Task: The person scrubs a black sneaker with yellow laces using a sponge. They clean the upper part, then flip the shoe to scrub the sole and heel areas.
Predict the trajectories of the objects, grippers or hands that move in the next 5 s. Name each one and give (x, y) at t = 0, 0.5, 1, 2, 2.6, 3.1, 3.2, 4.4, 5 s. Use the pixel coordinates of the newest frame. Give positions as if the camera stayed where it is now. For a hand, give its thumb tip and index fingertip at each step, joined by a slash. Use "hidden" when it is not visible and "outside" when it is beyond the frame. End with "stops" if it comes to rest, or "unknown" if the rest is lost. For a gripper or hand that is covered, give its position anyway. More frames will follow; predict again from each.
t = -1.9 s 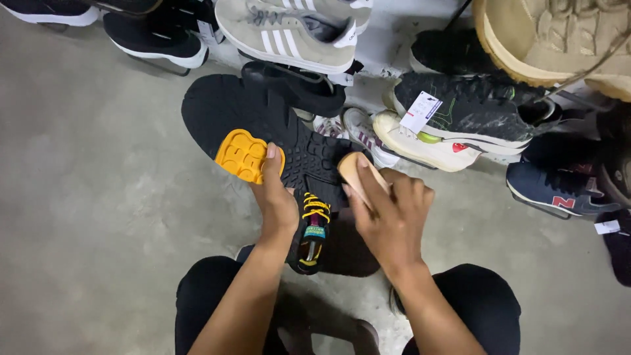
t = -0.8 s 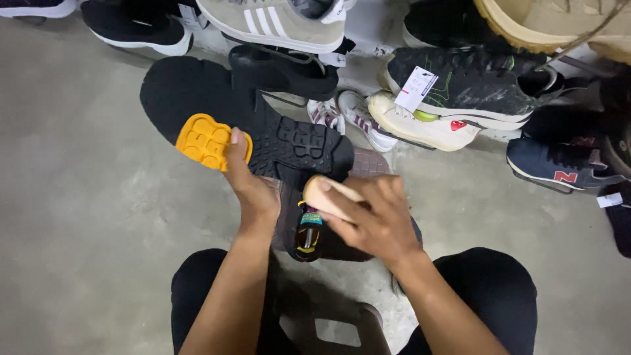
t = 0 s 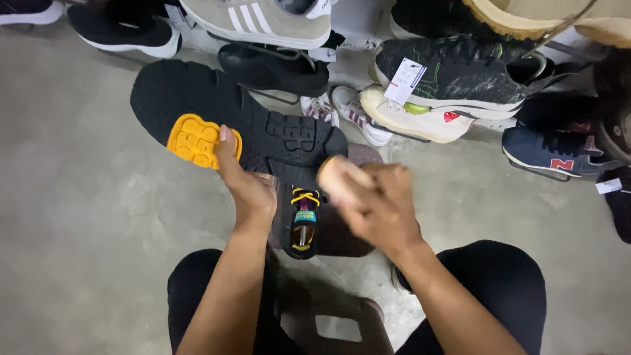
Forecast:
black sneaker with yellow sole patch: (233, 124) (245, 126) (246, 122) (271, 128) (273, 129) (270, 129) (273, 130) (285, 129) (283, 131)
wooden shoe brush: (345, 180) (369, 167) (346, 197) (350, 183) (349, 187) (357, 179) (352, 186) (351, 172) (347, 172)
left hand: (217, 144)/(213, 138) (231, 137)/(219, 132) (235, 135)/(219, 128) (269, 142)/(247, 124) (271, 144)/(249, 125) (271, 144)/(248, 123) (271, 144)/(251, 123) (290, 149)/(277, 123) (295, 148)/(279, 121)
right hand: (344, 188)/(335, 171) (362, 175)/(367, 157) (337, 207)/(337, 191) (346, 194)/(343, 180) (342, 199)/(344, 183) (350, 188)/(350, 172) (347, 196)/(345, 180) (345, 185)/(344, 166) (343, 183)/(343, 166)

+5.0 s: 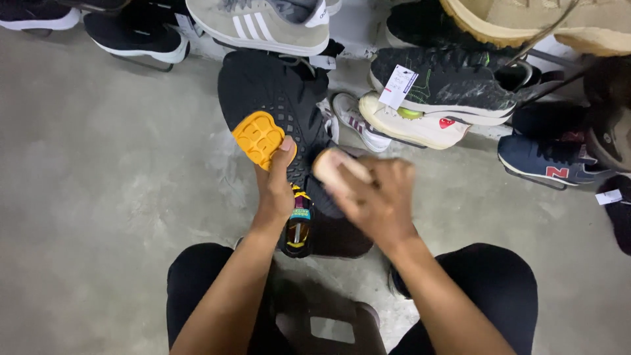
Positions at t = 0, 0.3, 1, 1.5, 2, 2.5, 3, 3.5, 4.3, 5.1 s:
black sneaker with yellow sole patch: (281, 132) (275, 129) (258, 127) (249, 126) (255, 127) (256, 127) (263, 127) (277, 129) (279, 132) (263, 128)
wooden shoe brush: (340, 171) (349, 170) (350, 178) (361, 178) (340, 189) (331, 200) (340, 183) (350, 171) (324, 195) (334, 187)
left hand: (292, 148)/(278, 123) (283, 144)/(272, 125) (255, 140)/(236, 124) (238, 141)/(225, 129) (253, 139)/(235, 127) (253, 137)/(232, 128) (259, 137)/(244, 124) (276, 142)/(263, 126) (283, 139)/(259, 122) (260, 134)/(243, 123)
right hand: (336, 182)/(336, 165) (342, 180)/(343, 163) (342, 181)/(336, 167) (351, 185)/(354, 164) (337, 198)/(335, 187) (323, 210)/(323, 194) (335, 194)/(334, 182) (340, 178)/(343, 158) (319, 202)/(316, 186) (329, 201)/(325, 187)

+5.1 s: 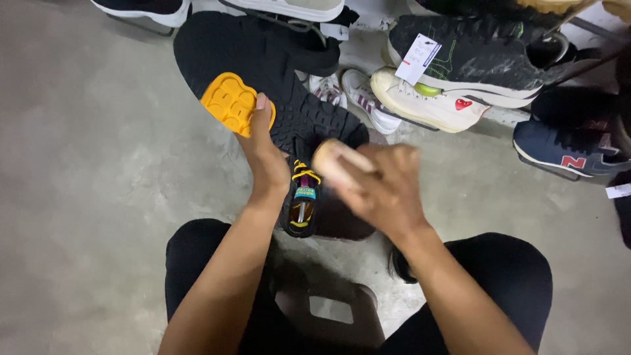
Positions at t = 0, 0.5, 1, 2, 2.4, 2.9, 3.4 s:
black sneaker with yellow sole patch: (268, 96) (263, 96) (259, 100) (254, 105) (280, 99) (287, 103) (224, 103)
wooden shoe brush: (342, 163) (359, 160) (335, 192) (333, 192) (343, 168) (343, 161) (363, 165)
left hand: (265, 101)/(246, 89) (257, 102)/(244, 93) (248, 104)/(230, 97) (231, 104)/(233, 91) (284, 113)/(262, 97) (292, 113)/(271, 100) (203, 118)/(184, 103)
right hand: (336, 177)/(333, 162) (352, 170)/(351, 149) (328, 207)/(326, 188) (321, 199)/(324, 194) (334, 177)/(336, 157) (332, 174)/(340, 149) (368, 176)/(372, 157)

